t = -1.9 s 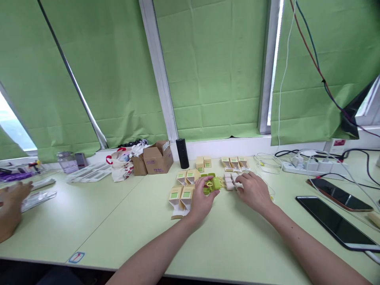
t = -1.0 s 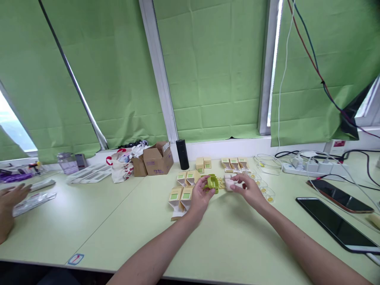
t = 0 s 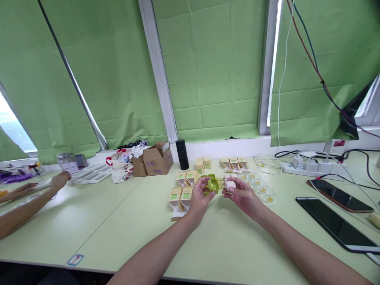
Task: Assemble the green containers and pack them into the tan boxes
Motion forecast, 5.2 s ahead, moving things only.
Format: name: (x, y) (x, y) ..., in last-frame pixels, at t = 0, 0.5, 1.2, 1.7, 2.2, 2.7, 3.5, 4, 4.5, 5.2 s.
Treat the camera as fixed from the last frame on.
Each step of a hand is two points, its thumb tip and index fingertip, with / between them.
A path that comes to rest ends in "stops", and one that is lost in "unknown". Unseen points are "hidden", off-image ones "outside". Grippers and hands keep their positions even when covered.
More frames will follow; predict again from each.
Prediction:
green container lid: (213, 185) (214, 186) (216, 189) (218, 189) (219, 191) (218, 189) (216, 190) stops
pale pink insert: (230, 185) (228, 186) (224, 189) (224, 188) (224, 188) (223, 188) (221, 191) stops
left hand: (218, 192)/(210, 180) (219, 192)/(211, 181) (219, 197)/(215, 183) (220, 197)/(216, 184) (222, 199)/(216, 187) (222, 197)/(216, 188) (218, 187)/(222, 186) (220, 190)/(221, 181) (220, 188)/(219, 181) (224, 193)/(220, 183)
right hand: (229, 189)/(228, 182) (226, 187)/(225, 183) (224, 188)/(222, 188) (224, 187)/(222, 190) (223, 187)/(221, 191) (221, 187)/(221, 191) (222, 195)/(217, 186) stops

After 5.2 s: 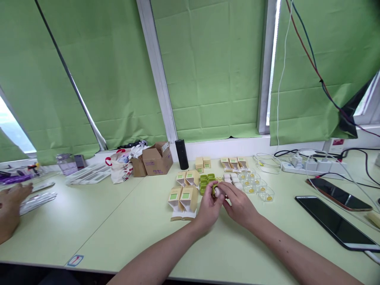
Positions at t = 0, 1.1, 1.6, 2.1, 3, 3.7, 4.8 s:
pale pink insert: (217, 192) (216, 191) (216, 191) (216, 191) (222, 182) hidden (214, 185)
left hand: (223, 192)/(219, 182) (222, 190)/(220, 184) (221, 190)/(220, 185) (220, 189)/(217, 181) (211, 185)/(208, 177) (215, 195)/(221, 182) (211, 181)/(213, 183)
right hand: (224, 195)/(215, 185) (222, 195)/(214, 187) (222, 194)/(213, 186) (223, 197)/(216, 183) (224, 184)/(224, 180) (225, 185)/(221, 189) (277, 196)/(271, 200)

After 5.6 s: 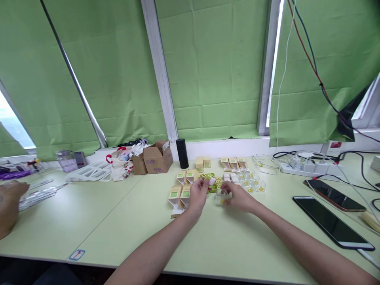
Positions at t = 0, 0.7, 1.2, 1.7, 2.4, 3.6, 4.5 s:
green container lid: (208, 182) (207, 181) (208, 181) (208, 182) (212, 183) (214, 184) (217, 184)
clear plastic container: (223, 196) (223, 182) (220, 184) (217, 186) stops
left hand: (210, 178)/(211, 180) (207, 177)/(209, 180) (208, 177)/(209, 180) (209, 178)/(209, 180) (215, 182)/(212, 179) (217, 186)/(212, 178) (219, 188)/(215, 179)
right hand: (226, 203)/(221, 191) (227, 181)/(223, 177) (220, 185)/(222, 179) (218, 192)/(219, 181) (218, 191)/(219, 180) (216, 192)/(217, 181) (220, 187)/(219, 180)

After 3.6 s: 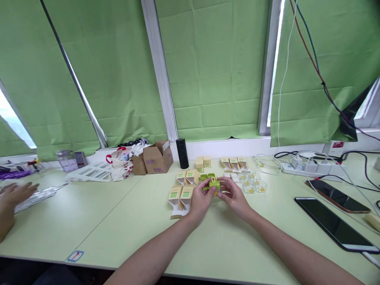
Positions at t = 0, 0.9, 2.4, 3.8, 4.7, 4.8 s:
green container lid: (214, 184) (218, 184) (217, 184) (223, 200) stops
clear plastic container: (216, 191) (218, 189) (218, 188) (223, 207) stops
small tan box: (226, 163) (226, 163) (226, 163) (225, 163) (222, 157) (218, 159)
left hand: (217, 186)/(212, 178) (219, 189)/(215, 180) (222, 191)/(215, 180) (225, 207)/(222, 194) (213, 182)/(213, 181) (209, 177)/(211, 178)
right hand: (216, 192)/(217, 181) (220, 187)/(220, 181) (221, 189)/(226, 174) (223, 168)/(227, 174) (224, 169)/(221, 165) (224, 174)/(220, 169)

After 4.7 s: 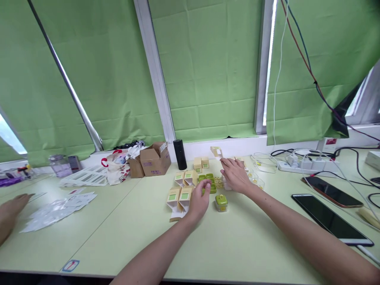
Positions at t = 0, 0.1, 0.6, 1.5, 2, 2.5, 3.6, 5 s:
small tan box: (220, 158) (216, 160) (209, 179) (219, 189) (217, 187) (212, 182) (215, 184) (217, 188)
left hand: (211, 183)/(212, 182) (208, 178)/(210, 179) (202, 173)/(206, 179) (207, 191)/(215, 188) (214, 195)/(213, 186) (207, 183)/(197, 170) (209, 182)/(205, 177) (215, 191)/(215, 183)
right hand: (222, 170)/(219, 165) (222, 174)/(218, 170) (226, 203)/(221, 208) (229, 189)/(225, 173) (229, 189)/(226, 175) (229, 189)/(226, 176) (226, 191)/(218, 182) (224, 191)/(220, 179)

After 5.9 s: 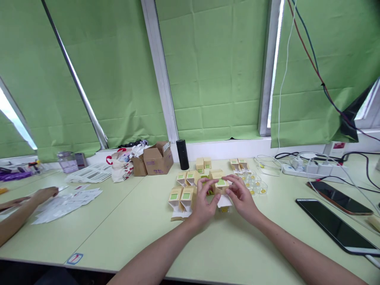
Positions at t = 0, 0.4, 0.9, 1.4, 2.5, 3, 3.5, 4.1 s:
left hand: (220, 193)/(219, 182) (229, 207)/(218, 177) (221, 195)/(216, 180) (218, 192)/(214, 182) stops

